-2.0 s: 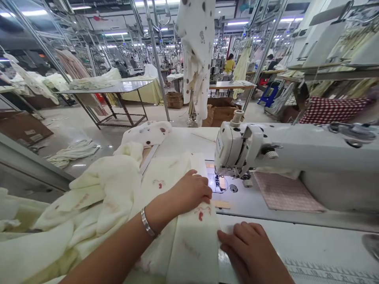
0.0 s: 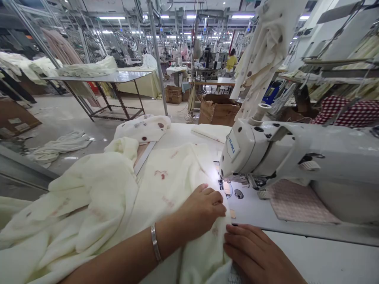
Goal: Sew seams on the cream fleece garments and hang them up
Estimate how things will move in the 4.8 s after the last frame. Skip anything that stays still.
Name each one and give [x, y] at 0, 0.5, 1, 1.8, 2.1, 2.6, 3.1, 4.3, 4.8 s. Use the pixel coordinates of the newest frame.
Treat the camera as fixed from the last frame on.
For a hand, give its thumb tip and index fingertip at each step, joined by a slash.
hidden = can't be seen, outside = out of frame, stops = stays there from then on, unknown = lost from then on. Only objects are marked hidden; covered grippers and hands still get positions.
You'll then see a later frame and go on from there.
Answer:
cream fleece garment: [166, 205] [166, 191] [163, 208] [150, 220] [157, 217] [162, 217] [159, 215] [151, 200] [155, 194]
left hand: [220, 209]/[223, 215] [215, 178]/[213, 183] [220, 211]/[216, 195] [209, 242]/[204, 204] [220, 232]/[216, 230] [231, 235]/[225, 237] [229, 244]/[227, 233] [218, 223]/[223, 214] [221, 209]/[224, 202]
right hand: [241, 252]/[226, 248] [230, 207]/[221, 206] [143, 270]/[126, 237] [238, 270]/[253, 281] [244, 228]/[237, 230] [234, 247]/[236, 240] [245, 213]/[247, 221] unknown

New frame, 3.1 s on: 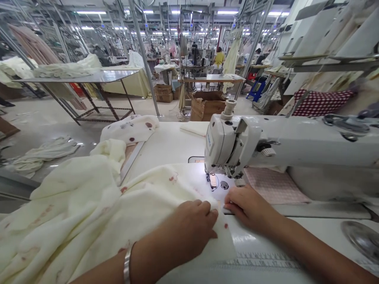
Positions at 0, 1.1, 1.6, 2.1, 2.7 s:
cream fleece garment: [148, 213] [139, 200] [143, 193] [145, 193] [172, 222]
left hand: [214, 232]/[213, 222] [204, 214]/[209, 205] [207, 201]/[210, 194] [189, 205]/[191, 188] [204, 205]/[208, 193]

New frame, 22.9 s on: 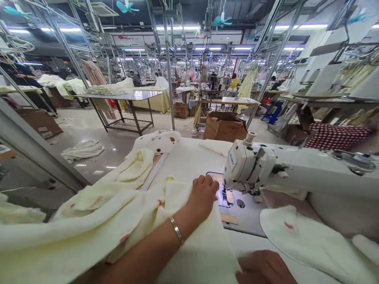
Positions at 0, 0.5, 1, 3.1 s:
cream fleece garment: [160, 229] [174, 218] [182, 218] [169, 229]
left hand: [215, 193]/[216, 191] [235, 228]/[229, 203] [230, 215]/[228, 203] [212, 213]/[207, 210]

